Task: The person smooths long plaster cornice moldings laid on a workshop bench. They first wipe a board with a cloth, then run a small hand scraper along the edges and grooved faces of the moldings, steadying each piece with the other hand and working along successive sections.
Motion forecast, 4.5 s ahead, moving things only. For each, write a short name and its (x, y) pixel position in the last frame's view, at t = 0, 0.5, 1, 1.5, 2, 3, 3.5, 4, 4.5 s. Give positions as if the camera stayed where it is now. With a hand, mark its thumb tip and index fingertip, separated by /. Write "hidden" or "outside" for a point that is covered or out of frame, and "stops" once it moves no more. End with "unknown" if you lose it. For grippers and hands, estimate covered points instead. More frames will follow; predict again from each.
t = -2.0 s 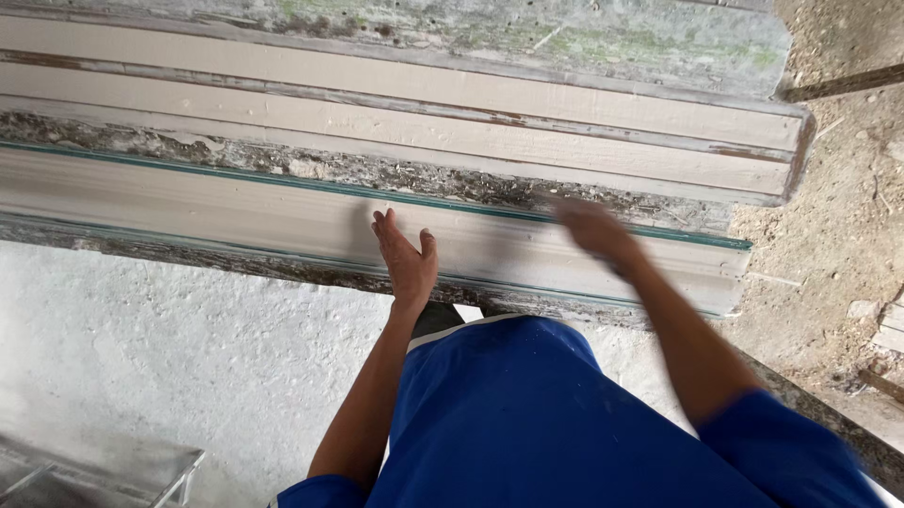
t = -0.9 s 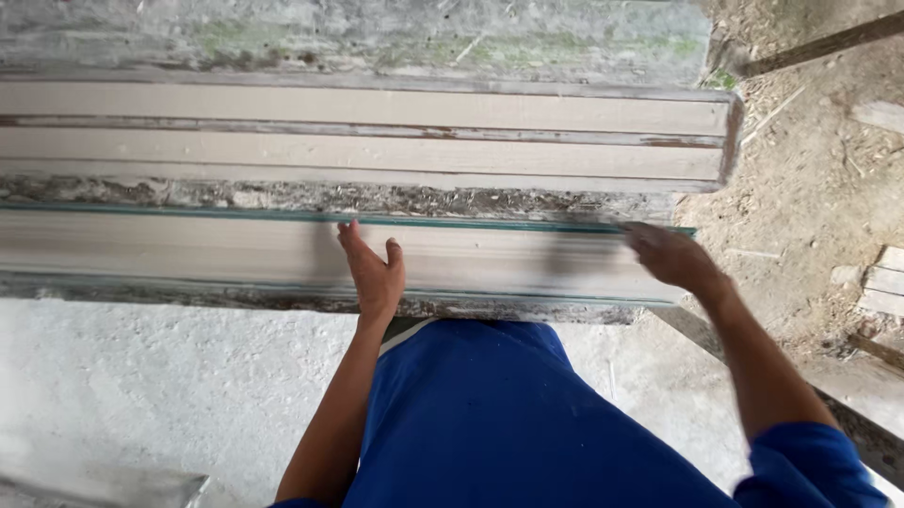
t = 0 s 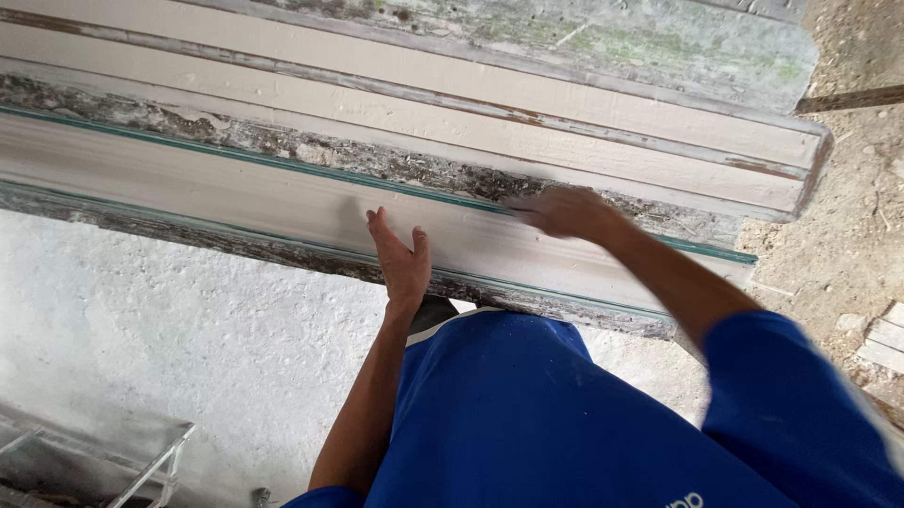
small metal hand scraper: (517, 206) (511, 207) (641, 224) (428, 168) (235, 114) outside outside outside outside
left hand: (419, 229)/(376, 208) (408, 230)/(365, 207) (413, 218)/(370, 190) (334, 209)/(289, 180) (169, 208)/(133, 191) outside outside outside outside
right hand: (513, 219)/(500, 205) (505, 217)/(491, 192) (637, 237)/(630, 218) (420, 180)/(425, 163) (219, 127)/(227, 106) outside outside outside outside

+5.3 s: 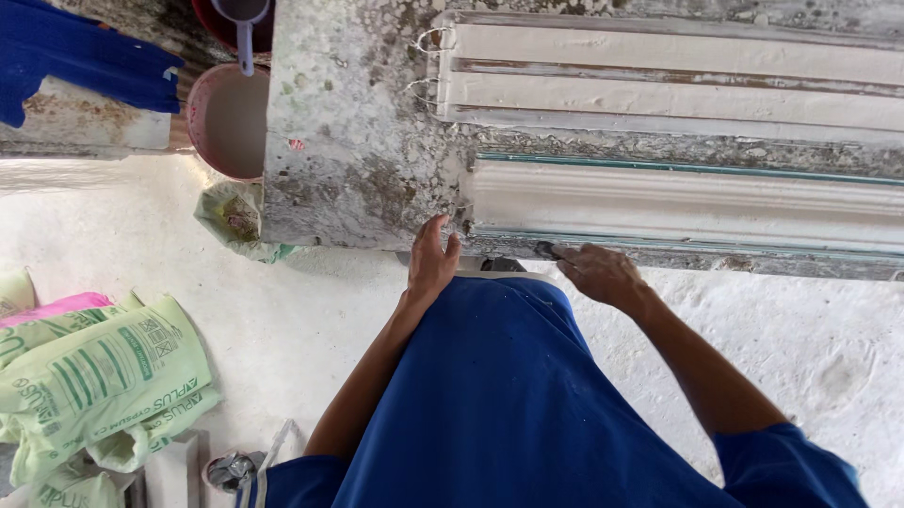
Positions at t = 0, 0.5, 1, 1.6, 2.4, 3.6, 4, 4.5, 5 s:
small metal hand scraper: (551, 251) (475, 238) (538, 244) (537, 232) (487, 230) (479, 216) (483, 216) (474, 217) (471, 222)
left hand: (456, 235)/(444, 215) (448, 248)/(437, 232) (455, 243)/(443, 226) (468, 250)/(439, 223) (468, 258)/(436, 217) (462, 259)/(433, 220) (462, 264)/(434, 223) (466, 263)/(437, 217) (457, 250)/(439, 216)
right hand: (566, 265)/(566, 256) (486, 251)/(487, 244) (542, 256)/(537, 239) (544, 242)/(543, 227) (502, 240)/(498, 223) (508, 225)/(510, 222) (508, 220)/(515, 221) (503, 222)/(503, 217) (490, 224)/(484, 213)

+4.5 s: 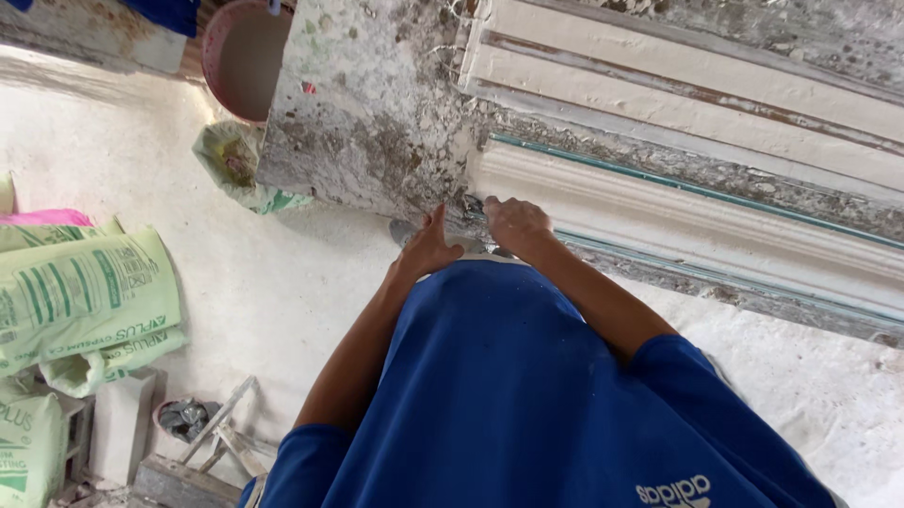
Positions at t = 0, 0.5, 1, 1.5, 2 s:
small metal hand scraper: (476, 207) (472, 212) (468, 218) (397, 212) (310, 185)
left hand: (460, 252)/(439, 202) (453, 238)/(441, 200) (440, 233)/(433, 204) (341, 201)/(329, 186) (287, 171)/(306, 178)
right hand: (503, 218)/(505, 213) (490, 217)/(487, 206) (495, 236)/(474, 203) (404, 229)/(409, 209) (323, 196)/(329, 192)

